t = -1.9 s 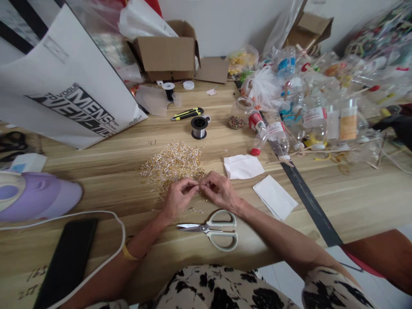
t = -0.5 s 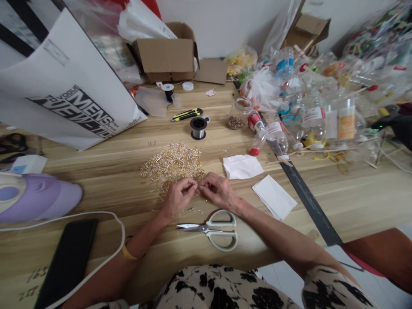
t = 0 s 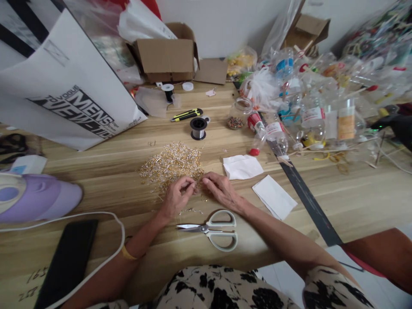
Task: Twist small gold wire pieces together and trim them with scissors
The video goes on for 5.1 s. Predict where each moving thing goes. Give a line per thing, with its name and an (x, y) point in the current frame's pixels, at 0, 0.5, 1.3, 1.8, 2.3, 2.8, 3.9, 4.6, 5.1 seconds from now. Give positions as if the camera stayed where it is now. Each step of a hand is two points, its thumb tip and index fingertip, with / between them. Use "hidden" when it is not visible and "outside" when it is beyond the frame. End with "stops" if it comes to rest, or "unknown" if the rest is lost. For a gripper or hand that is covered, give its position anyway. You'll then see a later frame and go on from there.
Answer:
left hand: (196, 185)/(195, 188) (195, 183)/(194, 186) (197, 186)/(196, 189) (196, 188)/(198, 187) (202, 194)/(199, 191) (203, 194)/(202, 196) (194, 185)/(192, 186) (193, 185)/(191, 186) (196, 189)/(196, 188)
right hand: (204, 180)/(200, 184) (203, 187)/(201, 189) (200, 188)/(199, 189) (200, 187)/(201, 190) (199, 190)/(198, 191) (200, 188)/(200, 191) (201, 189)/(200, 189) (204, 190)/(202, 193) (203, 189)/(203, 191)

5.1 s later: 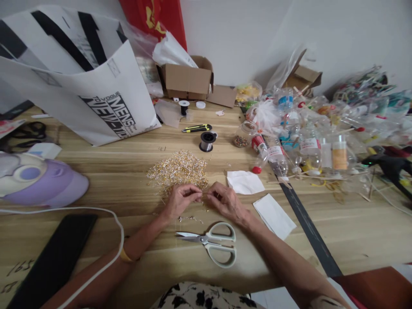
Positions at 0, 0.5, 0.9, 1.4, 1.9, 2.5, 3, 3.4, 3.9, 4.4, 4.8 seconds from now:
left hand: (202, 196)/(202, 195) (203, 198)/(203, 198) (205, 201)/(204, 203) (207, 202)/(203, 205) (207, 200)/(204, 204) (206, 194)/(203, 200) stops
right hand: (209, 196)/(208, 199) (207, 199)/(203, 200) (207, 199)/(204, 201) (207, 199)/(204, 201) (208, 196)/(204, 197) (206, 198)/(202, 195) (207, 198)/(202, 198) (208, 196)/(204, 197) (207, 196)/(205, 195) (212, 193)/(207, 189) (209, 196)/(205, 198)

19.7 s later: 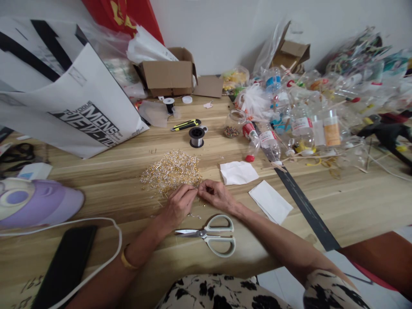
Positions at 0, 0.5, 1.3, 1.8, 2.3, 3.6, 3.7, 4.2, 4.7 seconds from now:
left hand: (195, 195)/(199, 195) (196, 192)/(197, 195) (198, 193)/(198, 195) (198, 193)/(199, 195) (198, 192)/(199, 194) (194, 190)/(194, 193) (194, 189)/(193, 193) (190, 188)/(190, 190) (191, 186)/(190, 187)

